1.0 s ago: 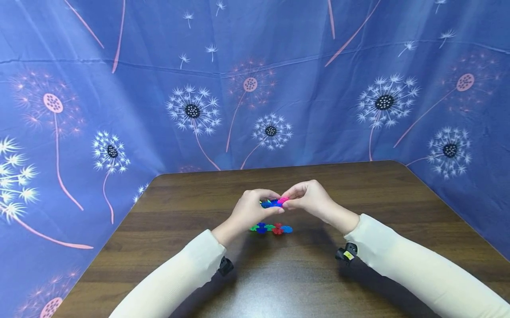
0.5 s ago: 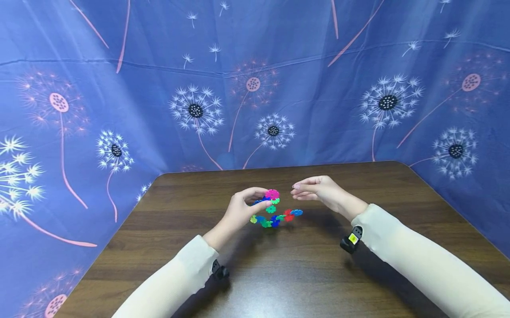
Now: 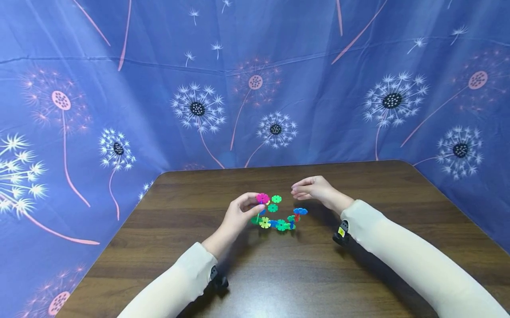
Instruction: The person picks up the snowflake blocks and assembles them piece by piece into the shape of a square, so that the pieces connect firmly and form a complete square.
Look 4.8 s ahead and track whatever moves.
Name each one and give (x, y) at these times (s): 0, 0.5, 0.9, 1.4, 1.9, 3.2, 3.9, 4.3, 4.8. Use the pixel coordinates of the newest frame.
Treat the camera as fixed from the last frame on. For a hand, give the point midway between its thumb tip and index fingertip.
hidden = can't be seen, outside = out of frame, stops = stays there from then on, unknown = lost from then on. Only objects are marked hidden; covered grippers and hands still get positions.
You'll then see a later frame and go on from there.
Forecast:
right hand: (299, 190) (285, 194) (281, 196) (280, 198) (282, 199) (277, 203) (279, 204) (280, 196) (279, 201)

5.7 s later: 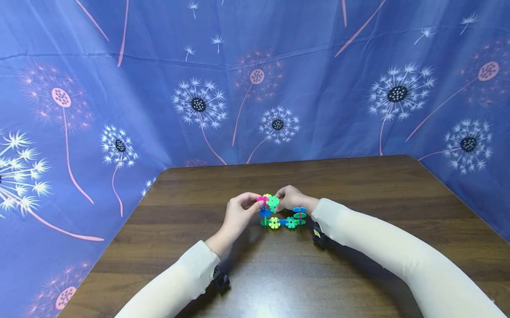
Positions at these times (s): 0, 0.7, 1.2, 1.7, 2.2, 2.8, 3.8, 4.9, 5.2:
dark green snowflake block: (273, 208) (284, 198) (283, 197) (281, 199) (281, 199) (282, 200) (274, 199) stops
yellow snowflake block: (268, 196) (268, 196) (268, 196) (268, 196) (268, 196) (268, 196) hidden (283, 201) (287, 194)
right hand: (279, 207) (288, 200) (287, 200) (285, 202) (286, 203) (281, 191) (271, 198) (282, 198) (287, 192)

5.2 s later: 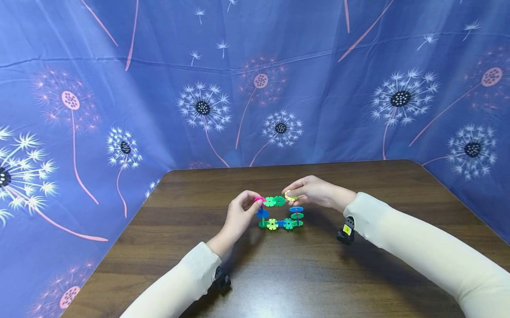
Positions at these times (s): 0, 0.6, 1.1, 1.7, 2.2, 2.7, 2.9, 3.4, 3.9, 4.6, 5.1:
yellow snowflake block: (291, 197) (289, 202) (287, 205) (288, 207) (286, 200) (289, 202) stops
left hand: (266, 201) (266, 201) (281, 204) (284, 204) (281, 201) (284, 202) (284, 202) (284, 202) (285, 202) (265, 208) (268, 217)
right hand: (290, 195) (289, 200) (286, 201) (287, 203) (295, 199) (303, 200) (302, 198) (301, 202) (300, 202) (305, 203) (309, 211)

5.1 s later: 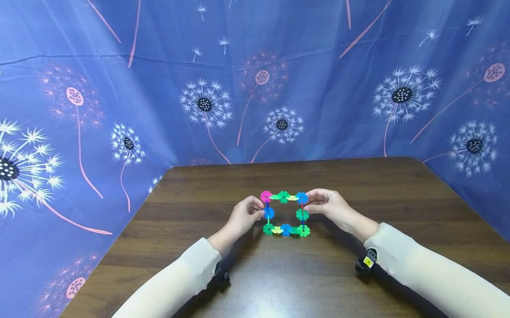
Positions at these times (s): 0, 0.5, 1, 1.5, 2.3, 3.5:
multicolored snowflake block assembly: (284, 214) (287, 224) (286, 214) (290, 210) (294, 204) (293, 207)
light green snowflake block: (275, 197) (280, 204) (276, 196) (280, 193) (284, 191) (285, 194)
yellow snowflake block: (292, 198) (297, 207) (293, 196) (297, 192) stops
left hand: (269, 212) (273, 215) (272, 209) (276, 205) (281, 201) (266, 190)
right hand: (309, 207) (310, 213) (311, 202) (311, 199) (313, 195) (324, 187)

